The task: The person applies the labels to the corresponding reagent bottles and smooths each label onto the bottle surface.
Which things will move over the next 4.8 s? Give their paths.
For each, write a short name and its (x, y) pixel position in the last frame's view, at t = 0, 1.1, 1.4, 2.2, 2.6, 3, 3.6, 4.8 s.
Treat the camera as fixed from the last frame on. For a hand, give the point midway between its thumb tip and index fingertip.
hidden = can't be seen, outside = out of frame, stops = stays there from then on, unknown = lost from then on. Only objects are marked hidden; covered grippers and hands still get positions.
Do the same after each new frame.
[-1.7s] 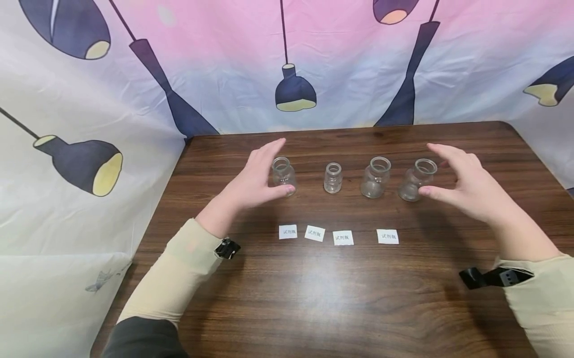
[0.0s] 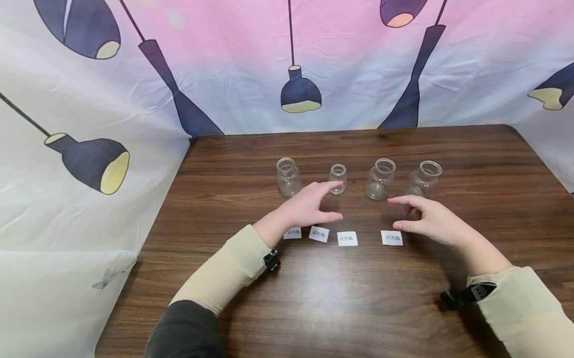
white printed label: (392, 238) (392, 238) (390, 238) (383, 227) (367, 220) (359, 216) (352, 209) hidden
left hand: (336, 199) (342, 212) (345, 216) (347, 217) (345, 216) (343, 215) (336, 207) (330, 209)
right hand: (385, 214) (381, 236) (382, 238) (374, 229) (359, 221) (351, 217) (343, 210) (332, 209)

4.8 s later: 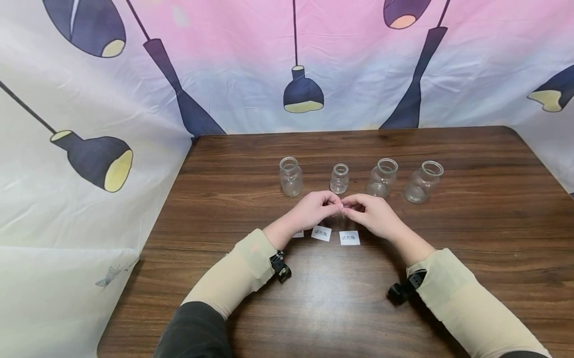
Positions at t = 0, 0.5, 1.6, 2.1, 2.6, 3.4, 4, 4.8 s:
white printed label: hidden (344, 209) (344, 199) (341, 200) (339, 199) stops
blank white backing paper: hidden hidden (327, 203) (305, 202) (287, 203) (257, 206) (244, 207) (237, 211)
left hand: (333, 209) (332, 209) (309, 206) (288, 207) (271, 209) (241, 213) (231, 215) (223, 214)
right hand: (335, 208) (338, 210) (349, 202) (346, 200) stops

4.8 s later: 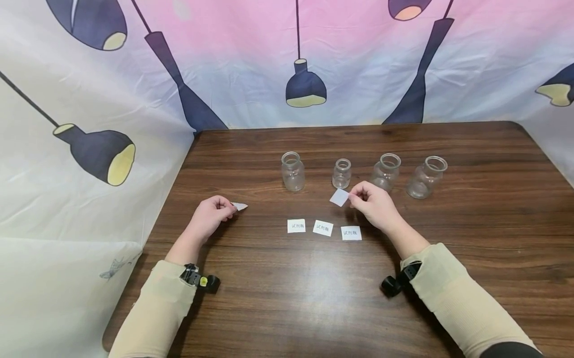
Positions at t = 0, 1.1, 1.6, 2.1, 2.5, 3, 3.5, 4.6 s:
white printed label: (339, 197) (329, 194) (315, 192) (309, 191) (304, 191) (302, 192) (298, 194) (296, 198)
left hand: (225, 209) (257, 195) (288, 197) (297, 198) (292, 197) (289, 196) (287, 198) (283, 192)
right hand: (344, 198) (334, 195) (320, 192) (313, 192) (309, 190) (304, 191) (300, 192) (295, 198)

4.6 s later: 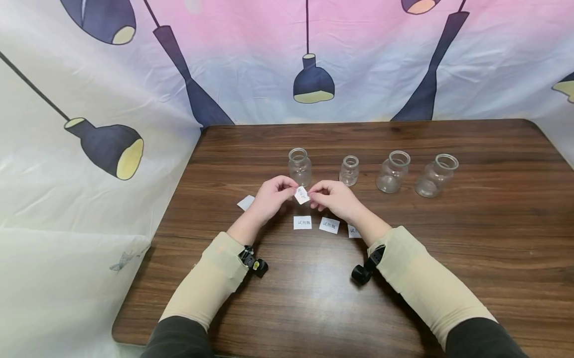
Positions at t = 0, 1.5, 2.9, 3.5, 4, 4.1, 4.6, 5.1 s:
white printed label: (302, 195) (299, 186) (299, 183) stops
left hand: (290, 189) (286, 190) (284, 183) (285, 182) (284, 181) (284, 181) (284, 180) (282, 177)
right hand: (302, 195) (302, 187) (299, 188) (299, 187) (299, 185) stops

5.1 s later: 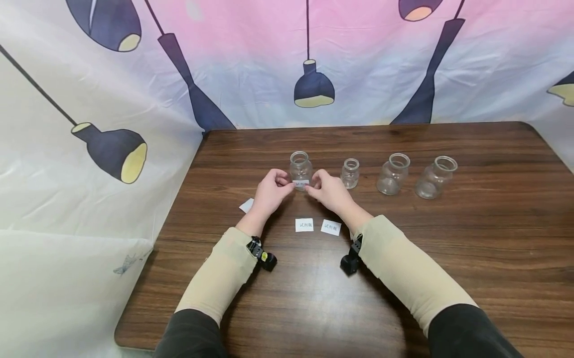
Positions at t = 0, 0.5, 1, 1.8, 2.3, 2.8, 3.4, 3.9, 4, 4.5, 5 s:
left hand: (283, 180) (285, 171) (287, 171) (287, 173) (286, 173) (284, 171) (284, 171) (285, 176) (287, 180) (296, 190) (312, 197)
right hand: (302, 183) (301, 171) (299, 170) (303, 172) (303, 172) (305, 173) (315, 186) (329, 196) (333, 198) (346, 204) (351, 226)

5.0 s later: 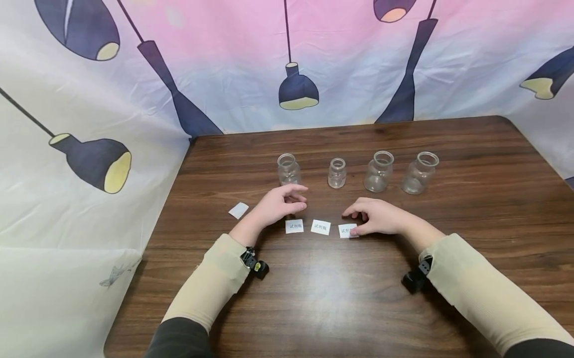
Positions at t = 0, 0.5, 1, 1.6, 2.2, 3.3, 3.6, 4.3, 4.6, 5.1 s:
white printed label: (348, 231) (349, 223) (350, 221) (350, 208) (341, 203) (331, 199) stops
left hand: (300, 198) (303, 197) (307, 198) (316, 200) (324, 202) stops
right hand: (339, 224) (343, 225) (344, 222) (344, 210) (336, 203) (325, 199) (324, 199) (325, 200) (325, 201) (330, 200)

